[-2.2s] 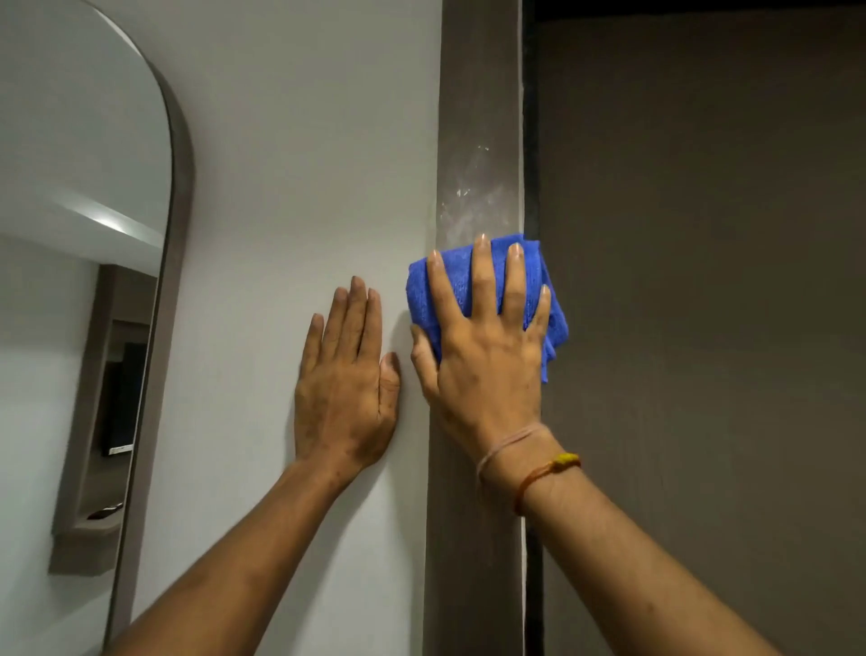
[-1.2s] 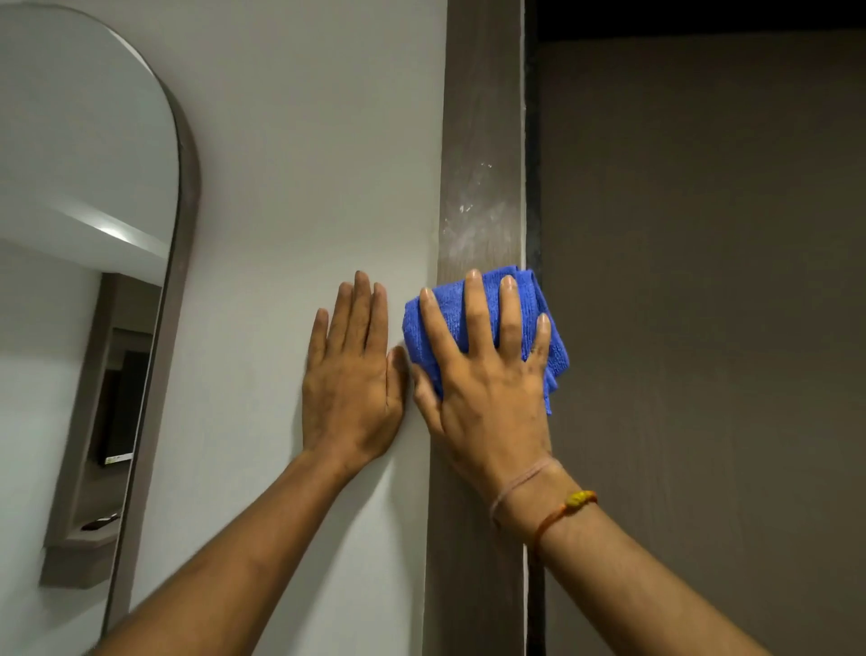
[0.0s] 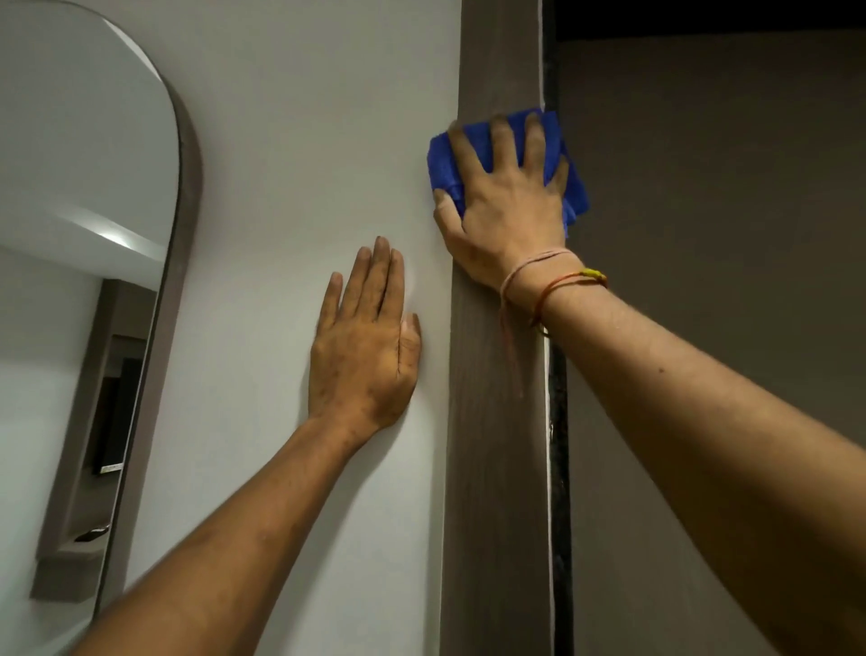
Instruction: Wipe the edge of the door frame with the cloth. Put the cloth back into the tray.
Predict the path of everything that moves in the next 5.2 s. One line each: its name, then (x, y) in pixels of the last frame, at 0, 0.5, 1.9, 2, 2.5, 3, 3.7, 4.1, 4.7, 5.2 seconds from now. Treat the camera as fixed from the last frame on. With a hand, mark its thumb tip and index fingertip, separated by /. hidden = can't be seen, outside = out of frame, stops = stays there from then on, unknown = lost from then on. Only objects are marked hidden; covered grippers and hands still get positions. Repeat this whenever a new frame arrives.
folded blue cloth: (505, 172) (504, 236) (497, 295) (498, 348) (495, 328) (498, 306) outside hidden hidden hidden
left hand: (410, 314)/(391, 247) (413, 315)/(393, 251) (412, 316)/(393, 252) (413, 319)/(392, 252) (412, 319)/(393, 255) (405, 318)/(389, 258) outside unknown
right hand: (440, 190)/(458, 126) (434, 263)/(449, 189) (423, 317)/(450, 240) (421, 378)/(448, 296) (418, 361)/(446, 275) (423, 340)/(447, 254) unknown

